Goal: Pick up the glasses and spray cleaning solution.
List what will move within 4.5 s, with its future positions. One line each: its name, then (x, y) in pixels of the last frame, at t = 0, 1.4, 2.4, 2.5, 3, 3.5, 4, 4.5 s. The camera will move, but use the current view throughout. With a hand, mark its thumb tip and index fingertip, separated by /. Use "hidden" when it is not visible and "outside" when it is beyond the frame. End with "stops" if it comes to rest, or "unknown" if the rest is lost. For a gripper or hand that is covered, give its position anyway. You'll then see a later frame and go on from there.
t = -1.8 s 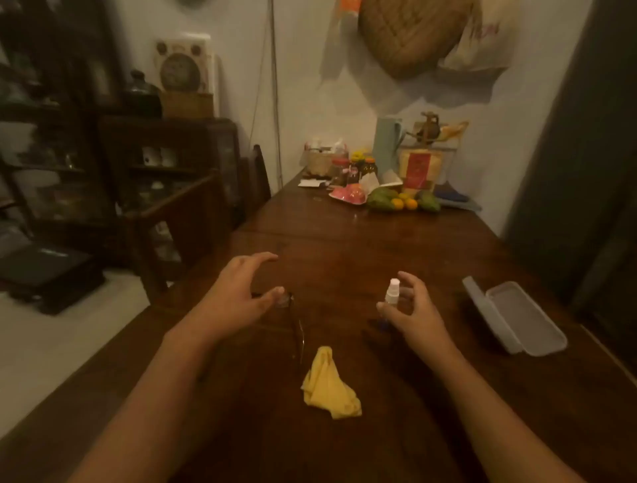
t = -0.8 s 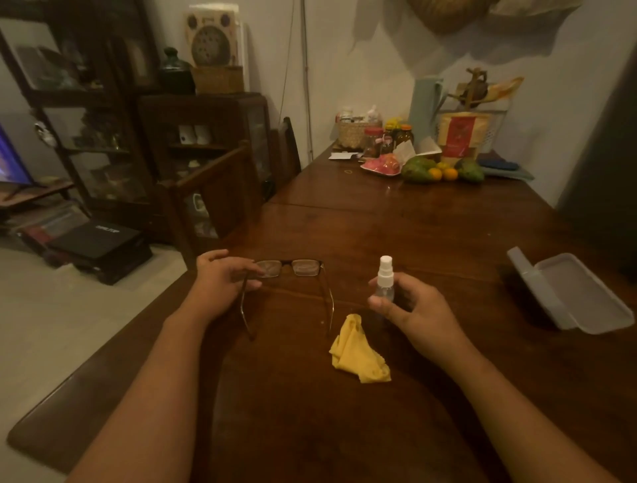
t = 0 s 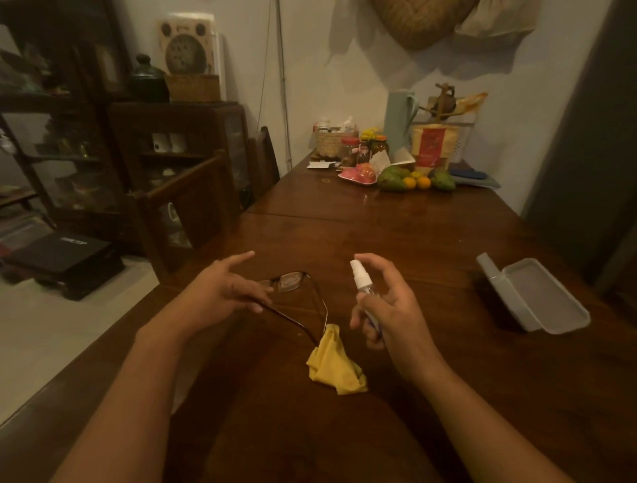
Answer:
dark-framed eyeglasses: (278, 283) (327, 288) (338, 283) (339, 282) (344, 285) (336, 294) stops
small spray bottle with white nozzle: (366, 292) (370, 300) (389, 290) (387, 289) (382, 290) (357, 296) (360, 297) (363, 295)
left hand: (261, 307)/(274, 297) (286, 279)/(294, 265) (296, 275)/(306, 266) (296, 275)/(305, 266) (305, 277)/(311, 270) (317, 281)/(323, 271) stops
right hand: (358, 291)/(358, 252) (357, 307)/(352, 277) (373, 294)/(373, 268) (372, 297)/(372, 266) (368, 300)/(365, 264) (343, 305)/(336, 275) (344, 302)/(339, 275) (347, 299)/(343, 273)

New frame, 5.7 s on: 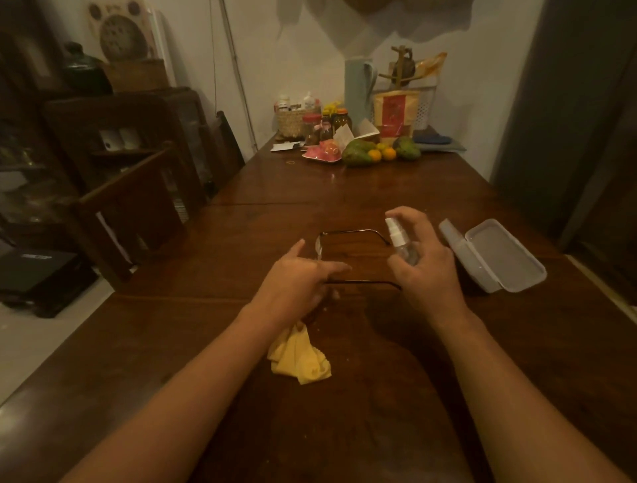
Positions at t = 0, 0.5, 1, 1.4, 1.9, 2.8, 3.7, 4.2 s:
dark-framed eyeglasses: (320, 249) (318, 258) (313, 249) (319, 250) (321, 255) (327, 253) (320, 261) (304, 261)
small spray bottle with white nozzle: (404, 246) (380, 256) (372, 254) (362, 258) (363, 261) (378, 248) (366, 255) (332, 279)
left hand: (336, 284)/(349, 260) (311, 261)/(327, 249) (306, 245)/(313, 232) (317, 250)/(312, 242) (317, 251)/(313, 247) (320, 254)/(318, 243) (320, 262)/(316, 255) (305, 255)/(305, 252)
right hand: (390, 258)/(384, 212) (366, 269)/(356, 226) (361, 264)/(355, 219) (348, 262)/(340, 230) (350, 266)/(341, 236) (367, 256)/(356, 223) (356, 267)/(343, 227) (326, 290)/(302, 248)

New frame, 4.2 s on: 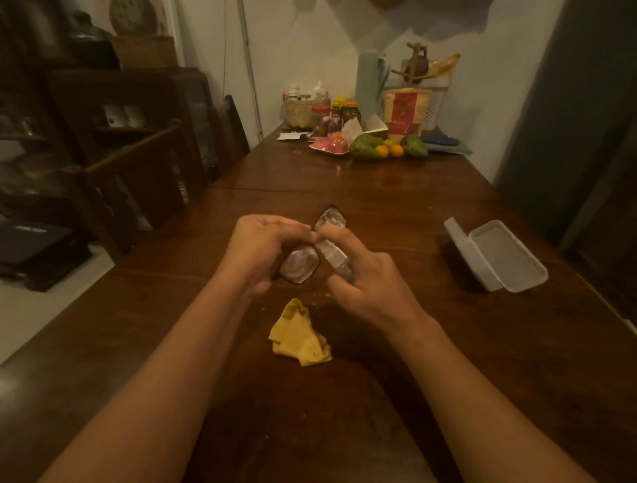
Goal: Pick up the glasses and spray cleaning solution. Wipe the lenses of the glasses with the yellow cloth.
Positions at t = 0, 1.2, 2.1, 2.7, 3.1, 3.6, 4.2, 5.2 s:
dark-framed eyeglasses: (313, 245) (324, 234) (276, 236) (257, 264) (254, 268) (260, 276) (260, 276) (264, 251)
small spray bottle with white nozzle: (340, 263) (320, 273) (358, 259) (333, 250) stops
yellow cleaning cloth: (298, 337) (298, 337) (298, 337) (298, 337) (298, 337) (293, 331) (314, 324) (321, 279)
left hand: (314, 239)/(315, 235) (313, 236)/(317, 235) (280, 236)/(274, 228) (258, 270)/(256, 260) (253, 274)/(251, 266) (253, 284)/(257, 275) (256, 284)/(258, 275) (263, 259)/(263, 248)
right hand: (333, 274)/(312, 230) (319, 284)/(299, 249) (351, 263)/(345, 251) (371, 247)/(389, 201) (330, 271)/(312, 247) (275, 337)/(276, 299) (299, 318)/(278, 305) (313, 260)/(309, 243)

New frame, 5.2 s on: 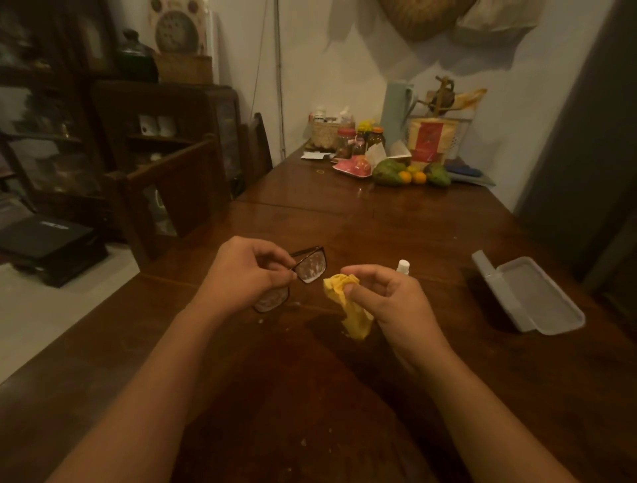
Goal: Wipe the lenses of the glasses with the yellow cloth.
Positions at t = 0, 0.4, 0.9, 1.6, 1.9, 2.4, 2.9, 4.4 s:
dark-framed eyeglasses: (296, 271) (307, 270) (312, 278) (315, 282) (309, 285) (315, 283) stops
yellow cleaning cloth: (351, 304) (352, 264) (337, 263) (351, 270) (328, 266) (344, 268) (354, 268) (337, 273)
left hand: (293, 278)/(295, 268) (308, 275)/(307, 262) (314, 277)/(313, 266) (316, 281)/(319, 268) (314, 280)/(318, 265) (316, 283)/(319, 268) (317, 286)/(319, 272) (315, 282)/(330, 258)
right hand: (345, 284)/(342, 267) (349, 272)/(352, 247) (343, 280)/(334, 248) (361, 279)/(351, 253) (346, 290)/(330, 264) (354, 283)/(345, 258) (359, 279)/(353, 253) (353, 287)/(339, 273)

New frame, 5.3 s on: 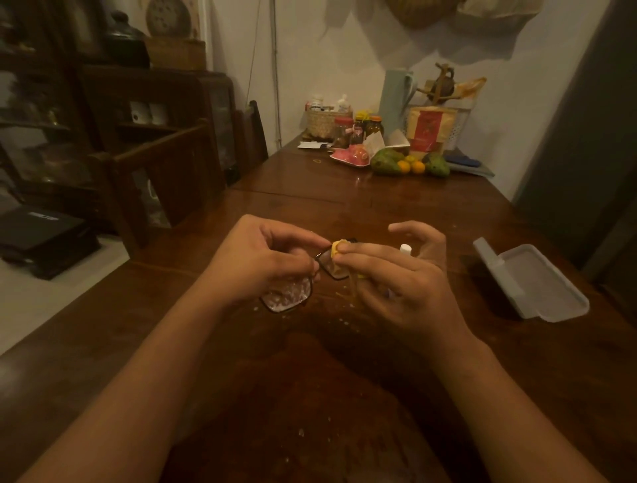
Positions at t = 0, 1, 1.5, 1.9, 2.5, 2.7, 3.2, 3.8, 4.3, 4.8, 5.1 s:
dark-framed eyeglasses: (315, 269) (316, 273) (308, 265) (310, 265) (307, 262) (307, 261) (306, 259) (309, 260) (318, 266) stops
yellow cleaning cloth: (340, 251) (338, 258) (322, 250) (330, 250) (331, 250) (340, 262) (332, 254) (348, 273) (357, 283) (348, 295) (341, 296)
left hand: (313, 268)/(329, 243) (319, 273)/(334, 247) (309, 262)/(324, 242) (306, 262)/(321, 241) (305, 259)/(317, 236) (305, 258)/(318, 235) (308, 256)/(318, 230) (309, 257)/(320, 235) (316, 264)/(328, 243) (311, 263)/(322, 243) (316, 264)/(327, 241)
right hand: (356, 269)/(340, 250) (353, 263)/(340, 239) (347, 277)/(327, 246) (348, 273)/(332, 245) (356, 274)/(335, 247) (351, 269)/(341, 235) (344, 277)/(330, 254) (355, 269)/(345, 237) (358, 258)/(353, 237) (351, 266)/(342, 233) (354, 261)/(354, 235)

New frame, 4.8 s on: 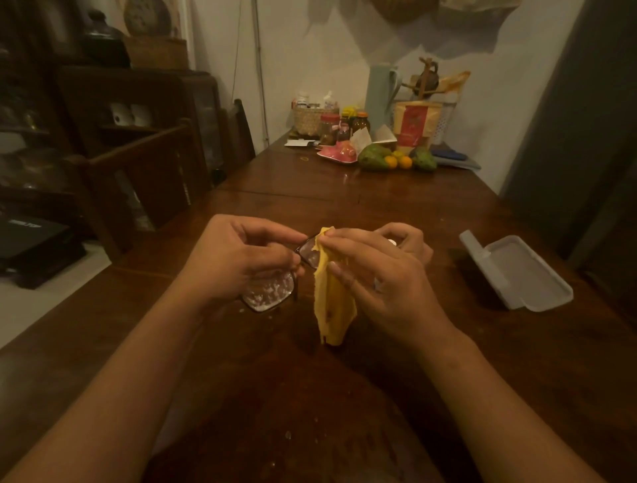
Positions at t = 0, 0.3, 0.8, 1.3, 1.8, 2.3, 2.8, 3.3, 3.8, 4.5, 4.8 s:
dark-framed eyeglasses: (296, 267) (298, 266) (298, 262) (297, 261) (295, 272) (287, 276) (284, 275) (287, 276) (289, 272) (294, 268) (284, 275)
yellow cleaning cloth: (332, 294) (325, 295) (328, 293) (330, 288) (324, 290) (319, 286) (317, 285) (317, 284) (322, 288) stops
right hand: (335, 263)/(324, 230) (337, 259)/(336, 232) (343, 263)/(334, 242) (344, 261)/(336, 234) (338, 261)/(332, 232) (325, 271)/(320, 238) (329, 270)/(319, 239) (326, 269)/(314, 238) (332, 265)/(323, 245) (345, 256)/(336, 234) (328, 268)/(317, 240)

